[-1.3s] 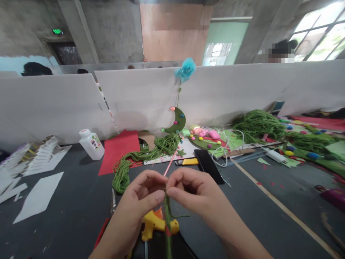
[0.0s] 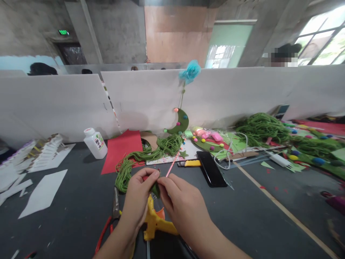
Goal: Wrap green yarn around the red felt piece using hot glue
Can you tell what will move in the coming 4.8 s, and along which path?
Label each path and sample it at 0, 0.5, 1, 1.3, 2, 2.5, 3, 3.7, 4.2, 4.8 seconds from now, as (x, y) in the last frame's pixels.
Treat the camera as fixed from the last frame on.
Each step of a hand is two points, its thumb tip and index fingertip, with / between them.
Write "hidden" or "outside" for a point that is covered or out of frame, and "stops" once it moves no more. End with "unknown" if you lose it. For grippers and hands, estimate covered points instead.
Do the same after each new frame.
red felt star wrapped in green yarn: (155, 191) (134, 170) (135, 172) (141, 178) (139, 181) (139, 181) (139, 180) (139, 180) (140, 180) (136, 176)
yellow hot glue gun: (154, 222) (148, 218) (172, 180) (182, 188) (183, 191) (184, 190) (185, 190) (185, 191) (186, 191) (148, 214)
strand of green yarn: hidden (165, 196) (168, 205) (168, 204) (165, 204) (166, 204) (166, 203) (166, 203) (166, 204) (161, 192)
left hand: (162, 170)/(158, 174) (139, 158)/(136, 161) (139, 158)/(137, 161) (144, 166)/(142, 166) (143, 169)/(144, 171) (143, 170)/(145, 172) (143, 170)/(145, 172) (143, 170)/(145, 173) (144, 171)/(147, 174) (137, 164)/(136, 167)
right hand: (162, 185)/(157, 190) (159, 220)/(152, 214) (171, 188)/(169, 185) (169, 193)/(177, 199) (166, 193)/(181, 205) (170, 194)/(184, 206) (170, 194)/(185, 207) (170, 196)/(187, 209) (171, 194)/(186, 208) (158, 222)/(154, 210)

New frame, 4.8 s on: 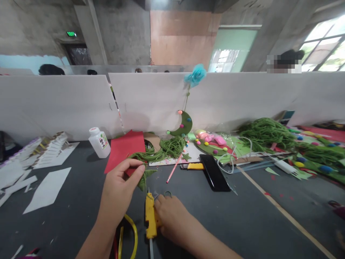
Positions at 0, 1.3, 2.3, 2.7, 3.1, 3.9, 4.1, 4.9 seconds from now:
red felt star wrapped in green yarn: (142, 177) (158, 191) (162, 205) (165, 210) (172, 206) (167, 201) (168, 200) (169, 205)
yellow hot glue gun: (151, 216) (163, 226) stops
strand of green yarn: (167, 194) (175, 205) (178, 207) (178, 209) (181, 213) (178, 212) (178, 212) (181, 216)
left hand: (143, 165)/(141, 167) (162, 179)/(164, 183) (167, 190)/(164, 194) (169, 194)/(165, 194) (171, 186)/(168, 192) (167, 188)/(168, 189) (171, 190)/(172, 187) (170, 188)/(169, 193)
right hand: (161, 224)/(157, 212) (174, 185)/(171, 182) (170, 192)/(175, 195) (170, 195)/(176, 198) (171, 189)/(176, 194) (171, 190)/(171, 194) (172, 188)/(173, 196) (176, 191)/(176, 200)

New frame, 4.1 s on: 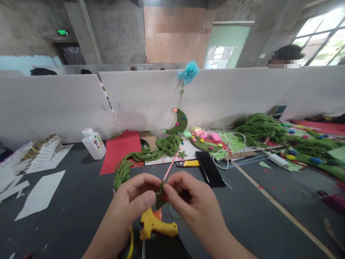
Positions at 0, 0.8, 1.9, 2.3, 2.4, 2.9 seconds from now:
red felt star wrapped in green yarn: (159, 199) (159, 204) (148, 183) (149, 181) (146, 178) (132, 169)
yellow hot glue gun: (153, 225) (153, 225) (153, 225) (153, 225) (153, 225) (143, 215)
strand of green yarn: (170, 211) (172, 214) (151, 181) (155, 186) (155, 187) (160, 194)
left hand: (161, 189)/(163, 185) (161, 187)/(160, 192) (150, 167)/(147, 171) (152, 168)/(148, 171) (149, 166)/(143, 167) (134, 159)/(128, 160)
right hand: (164, 186)/(165, 195) (166, 190)/(167, 199) (153, 192)/(147, 180) (153, 192)/(145, 182) (152, 197)/(147, 192) (156, 221)/(149, 211)

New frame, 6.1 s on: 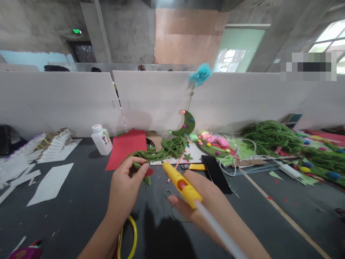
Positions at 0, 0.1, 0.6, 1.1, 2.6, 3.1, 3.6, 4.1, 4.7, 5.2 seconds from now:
red felt star wrapped in green yarn: (144, 172) (142, 171) (151, 177) (164, 180) (160, 190) (163, 194) (167, 206) (159, 219) (173, 197) (173, 204)
yellow hot glue gun: hidden (168, 195) (159, 229) stops
strand of green yarn: (171, 204) (172, 205) (175, 209) (178, 213) (178, 202) (179, 210) (189, 219) (185, 215) (182, 213) (185, 217)
left hand: (148, 162)/(145, 165) (145, 160)/(142, 163) (155, 167)/(150, 169) (169, 173)/(167, 173) (166, 175)/(165, 180) (169, 179)/(167, 184) (174, 189)/(172, 194) (173, 195)/(177, 193) (172, 188)/(170, 185) (173, 190)/(171, 190)

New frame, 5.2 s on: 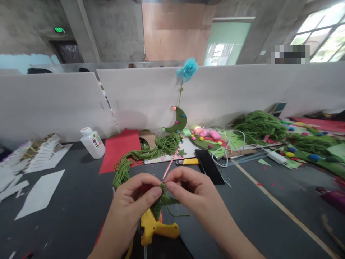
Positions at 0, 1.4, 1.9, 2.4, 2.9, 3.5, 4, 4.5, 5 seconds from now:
red felt star wrapped in green yarn: (161, 201) (161, 200) (164, 206) (162, 206) (168, 209) (161, 190) (153, 201) (155, 203) (155, 204)
strand of green yarn: (172, 212) (177, 214) (181, 216) hidden hidden (170, 211) stops
left hand: (161, 187)/(159, 187) (158, 185)/(161, 191) (161, 186)/(161, 192) (156, 183)/(153, 185) (170, 199)/(158, 186) (162, 186)/(159, 181) (156, 180)/(154, 183) (160, 182)/(155, 185) (159, 185)/(155, 188)
right hand: (165, 184)/(167, 187) (164, 182)/(167, 189) (163, 185)/(166, 188) (159, 186)/(163, 190) (163, 183)/(168, 188) (161, 184)/(162, 188) (161, 188)/(156, 192) (162, 188)/(163, 195) (162, 187)/(165, 196)

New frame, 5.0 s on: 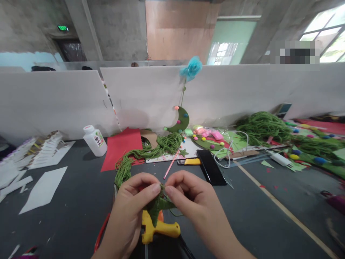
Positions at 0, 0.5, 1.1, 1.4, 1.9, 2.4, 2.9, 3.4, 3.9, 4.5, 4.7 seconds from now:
red felt star wrapped in green yarn: (158, 203) (161, 206) (163, 211) (158, 193) (161, 204) (164, 206) (162, 210) (158, 207) (162, 209) (163, 216) (162, 211)
strand of green yarn: (173, 213) (176, 214) (172, 210) (173, 209) (175, 209) (173, 209) (172, 209) (173, 212) (180, 216) (183, 215) (179, 215)
left hand: (162, 184)/(159, 187) (161, 189)/(160, 193) (167, 186)/(158, 189) (164, 185)/(161, 180) (161, 187)/(158, 187) (164, 184)/(158, 185) (167, 188)/(164, 188) (163, 185)/(160, 185) (166, 189)/(160, 189) (169, 197)/(162, 198) (166, 191)/(162, 195)
right hand: (165, 187)/(168, 195) (163, 190)/(170, 197) (161, 189)/(165, 193) (166, 182)/(168, 190) (169, 187)/(167, 194) (168, 187)/(170, 194) (168, 186)/(166, 193) (167, 188)/(166, 192) (170, 189)/(168, 197) (169, 198)/(171, 204) (169, 193)/(172, 199)

